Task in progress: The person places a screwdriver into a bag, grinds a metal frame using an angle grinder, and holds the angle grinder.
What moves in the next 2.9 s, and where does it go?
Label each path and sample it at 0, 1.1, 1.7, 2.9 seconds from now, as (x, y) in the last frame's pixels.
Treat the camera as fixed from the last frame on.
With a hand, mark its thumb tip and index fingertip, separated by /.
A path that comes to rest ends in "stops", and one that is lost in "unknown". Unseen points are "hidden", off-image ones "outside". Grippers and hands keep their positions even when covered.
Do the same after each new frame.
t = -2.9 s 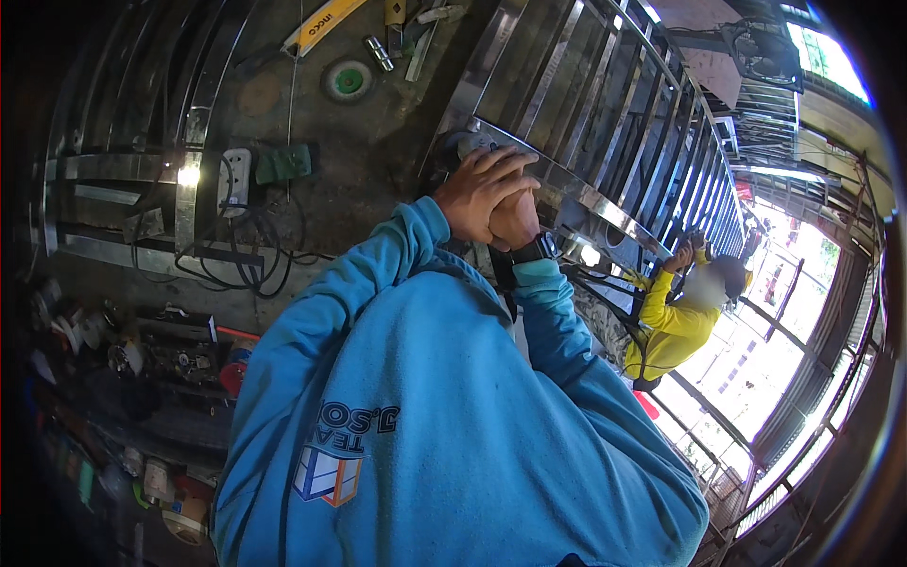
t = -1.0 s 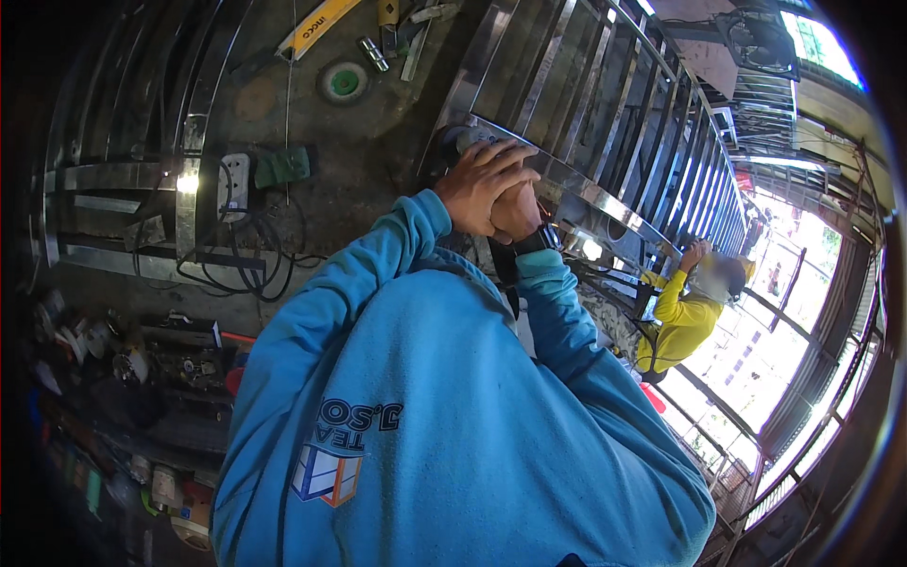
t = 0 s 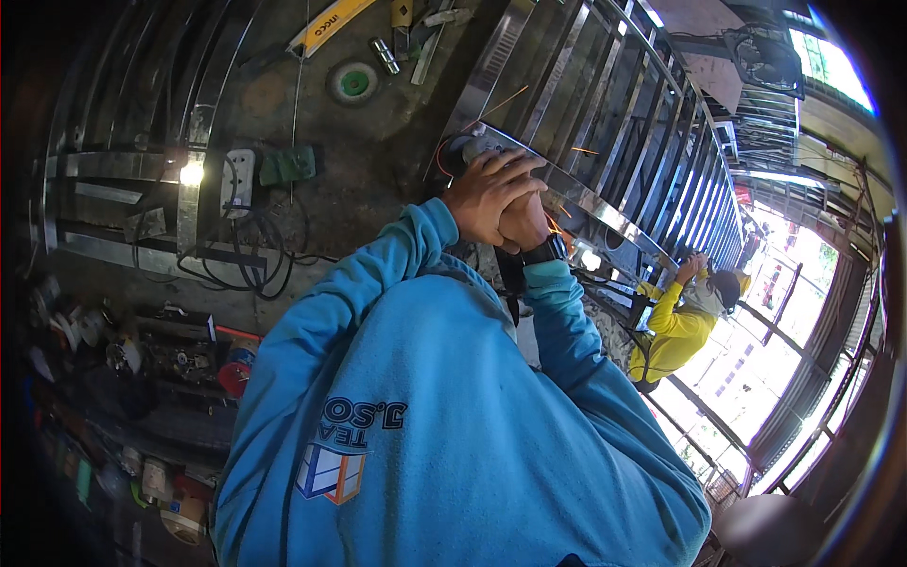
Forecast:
left hand: (510, 244)/(545, 187) (512, 237)/(546, 179) (516, 233)/(548, 173) (518, 228)/(553, 170)

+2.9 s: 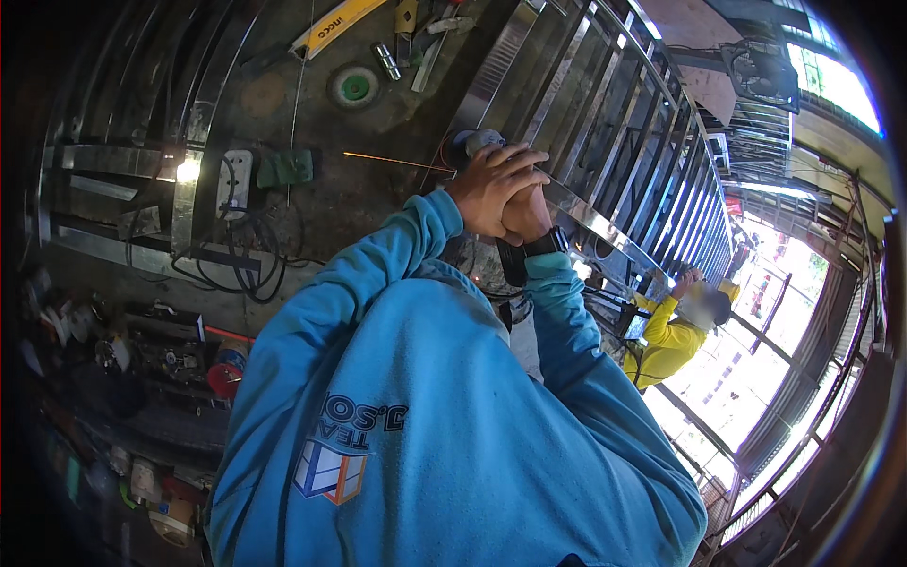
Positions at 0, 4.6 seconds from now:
green and silver angle grinder: (486, 147) (477, 197)
left hand: (513, 238)/(549, 182) (499, 279)/(531, 239)

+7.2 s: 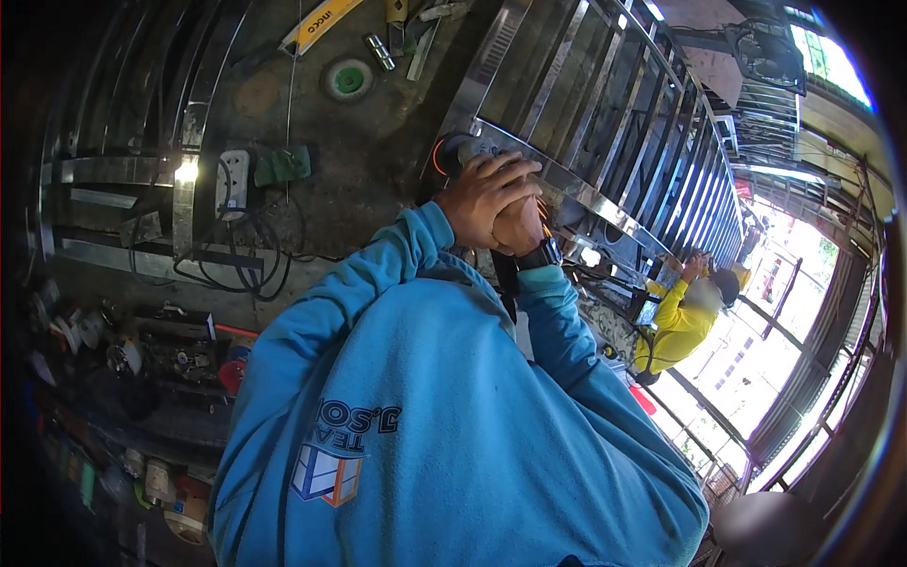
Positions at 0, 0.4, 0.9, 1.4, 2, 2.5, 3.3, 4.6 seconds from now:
green and silver angle grinder: (479, 156) (483, 138) (483, 149) (482, 140) (480, 148) (482, 149) (482, 157) (498, 153)
left hand: (508, 244)/(540, 191) (508, 225)/(544, 175) (518, 246)/(542, 188) (514, 229)/(545, 175) (516, 240)/(541, 184) (515, 241)/(543, 185) (514, 251)/(542, 198) (508, 231)/(552, 185)
right hand: (479, 210)/(480, 176) (483, 201)/(482, 166) (486, 201)/(484, 170) (486, 191)/(486, 160) (484, 199)/(480, 168) unknown

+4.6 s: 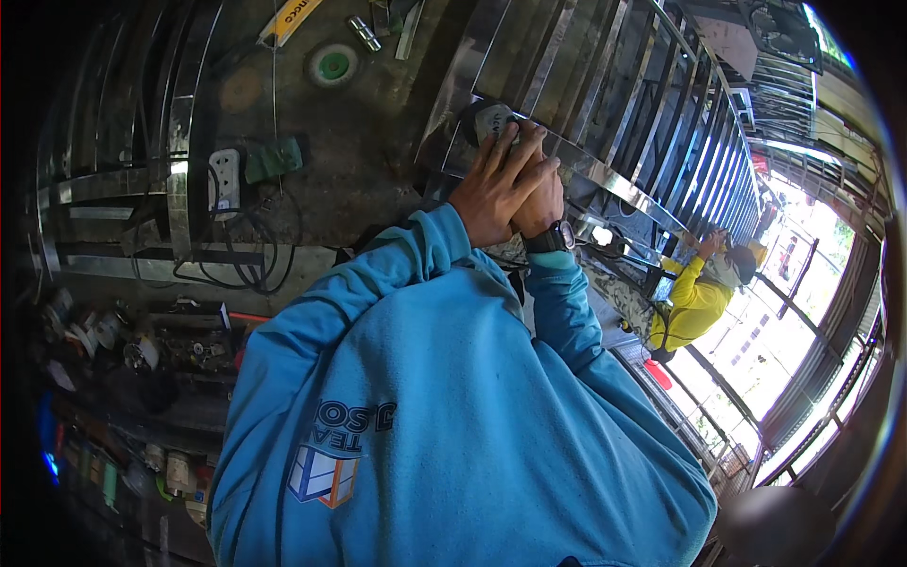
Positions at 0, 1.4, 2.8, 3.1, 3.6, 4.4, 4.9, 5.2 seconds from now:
green and silver angle grinder: (497, 130) (497, 126) (511, 128) (511, 123) (508, 125) (501, 175) (484, 168) (475, 169)
left hand: (512, 212)/(556, 164) (508, 207)/(540, 149) unknown
right hand: (500, 164)/(525, 124) (498, 157)/(521, 118) (504, 154)/(537, 106) (505, 151)/(537, 104) (505, 152)/(535, 104) (492, 204)/(527, 152) (477, 203)/(508, 147) (473, 203)/(501, 149)

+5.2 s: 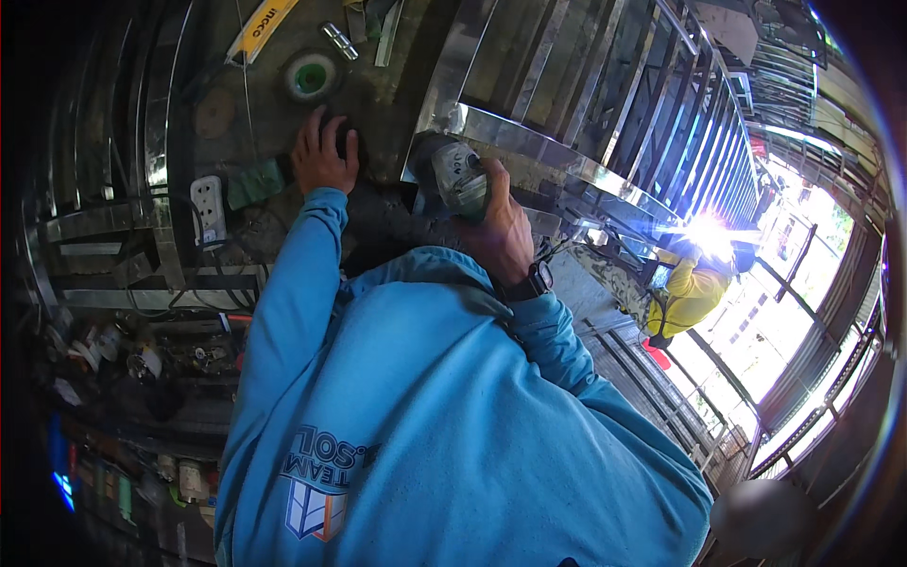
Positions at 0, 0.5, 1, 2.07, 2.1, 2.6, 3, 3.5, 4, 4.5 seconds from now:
green and silver angle grinder: (463, 183) (470, 175) (478, 154) (471, 177) (471, 177) (471, 173) (475, 169) (473, 171) (472, 169) (477, 160)
right hand: (461, 218)/(490, 161) (460, 208)/(495, 153) (469, 187)/(506, 129) (461, 214)/(494, 159) (460, 212)/(495, 156) (460, 209)/(498, 149) (461, 205)/(502, 146) (461, 207)/(500, 148) (463, 207)/(498, 147) (470, 197)/(500, 138)

